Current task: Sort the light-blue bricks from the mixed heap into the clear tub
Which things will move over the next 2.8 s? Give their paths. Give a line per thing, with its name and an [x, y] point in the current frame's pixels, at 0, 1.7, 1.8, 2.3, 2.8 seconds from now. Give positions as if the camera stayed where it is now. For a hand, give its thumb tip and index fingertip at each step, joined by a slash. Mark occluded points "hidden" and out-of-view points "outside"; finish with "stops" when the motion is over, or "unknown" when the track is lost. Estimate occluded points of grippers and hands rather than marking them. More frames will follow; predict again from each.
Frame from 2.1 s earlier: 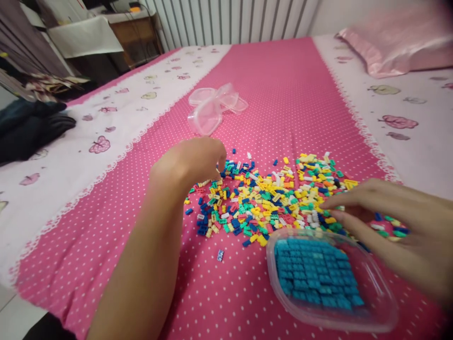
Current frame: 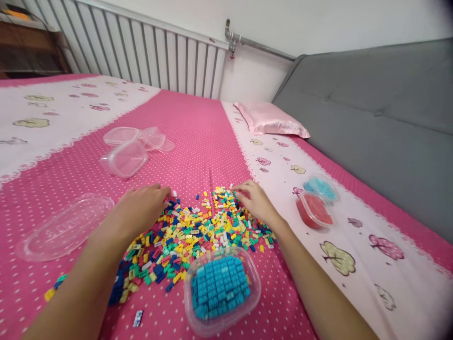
small light-blue brick: hidden [254, 225] [252, 235] [237, 265] hidden
left hand: [167, 199]/[167, 199] [197, 213]/[189, 215] [181, 197]/[178, 203] [179, 199]/[178, 202] [177, 189]/[174, 188]
right hand: [232, 192]/[233, 189] [257, 224]/[252, 224] [251, 238]/[246, 237] [242, 265]/[236, 275] [244, 285]/[246, 301]

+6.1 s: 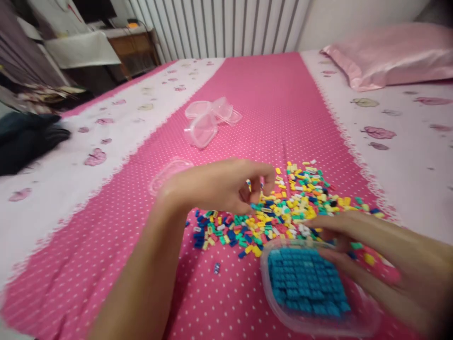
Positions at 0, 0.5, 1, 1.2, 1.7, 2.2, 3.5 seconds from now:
small light-blue brick: hidden [330, 254] [349, 269] hidden hidden hidden hidden
left hand: [246, 210]/[260, 202] [331, 254]/[327, 234] [319, 255]/[315, 222] [308, 263]/[324, 240] [310, 266]/[335, 246] [306, 251]/[333, 242] [305, 257]/[320, 229]
right hand: [316, 243]/[302, 228] [353, 250]/[332, 253] [372, 272]/[349, 277] [358, 286]/[355, 312] [346, 280]/[342, 300] [346, 282]/[347, 308] [351, 277]/[347, 294]

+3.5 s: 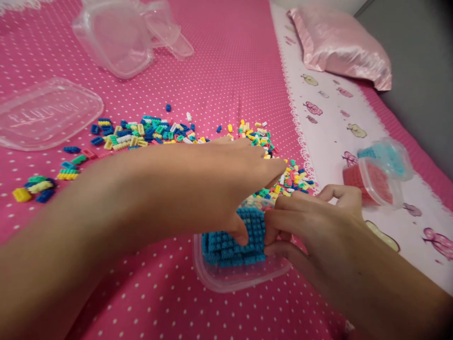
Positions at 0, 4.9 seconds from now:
left hand: [242, 221]/[260, 191] [94, 151]/[108, 121]

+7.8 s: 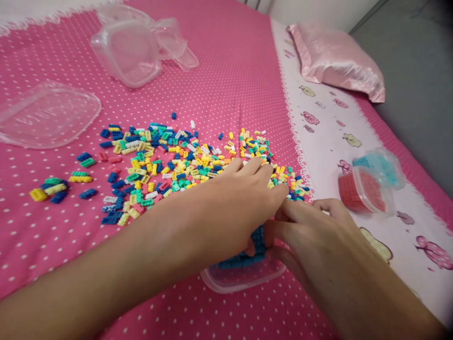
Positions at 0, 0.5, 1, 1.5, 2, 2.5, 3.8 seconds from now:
left hand: [253, 218]/[269, 208] [251, 215]/[268, 208] [255, 239]/[267, 209] [237, 211]/[248, 173] [91, 85]/[117, 99] [140, 126]/[153, 130] [147, 134]/[150, 133]
right hand: [276, 232]/[271, 249] [277, 234]/[269, 246] [270, 228]/[264, 240] [272, 235]/[273, 253] [238, 256]/[240, 252] [238, 246]/[235, 239] [253, 241]/[244, 231]

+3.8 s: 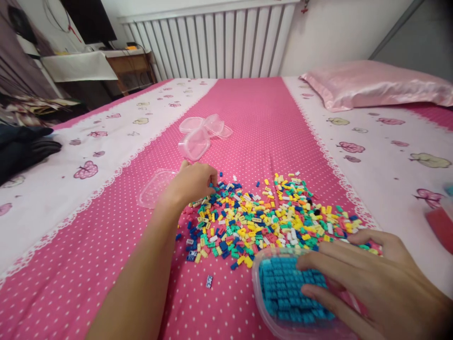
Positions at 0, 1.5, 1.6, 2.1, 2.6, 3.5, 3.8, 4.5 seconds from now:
left hand: [211, 190]/[212, 188] [277, 246]/[270, 235] [275, 245]/[271, 234] [271, 240]/[268, 227] [269, 238]/[267, 225] [290, 253]/[294, 224] [294, 253]/[298, 225] [287, 239]/[294, 223]
right hand: [310, 284]/[301, 275] [310, 304]/[306, 337] [308, 303]/[302, 339] [300, 292]/[299, 326] [296, 286]/[304, 318] [335, 297]/[331, 333] [325, 293]/[322, 332] [327, 299]/[322, 336]

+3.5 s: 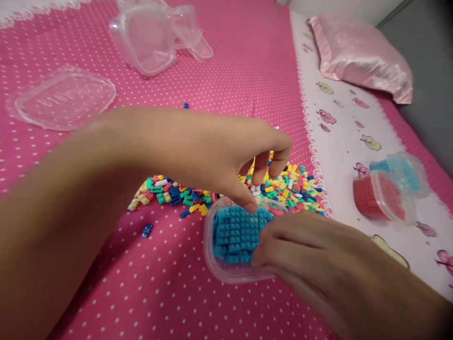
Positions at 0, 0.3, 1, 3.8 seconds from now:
left hand: [247, 203]/[258, 174] [252, 203]/[262, 175] [248, 189]/[260, 172] [182, 123]/[176, 123]
right hand: [282, 244]/[268, 273] [273, 241]/[260, 274] [272, 245]/[257, 276] [292, 194]/[277, 199]

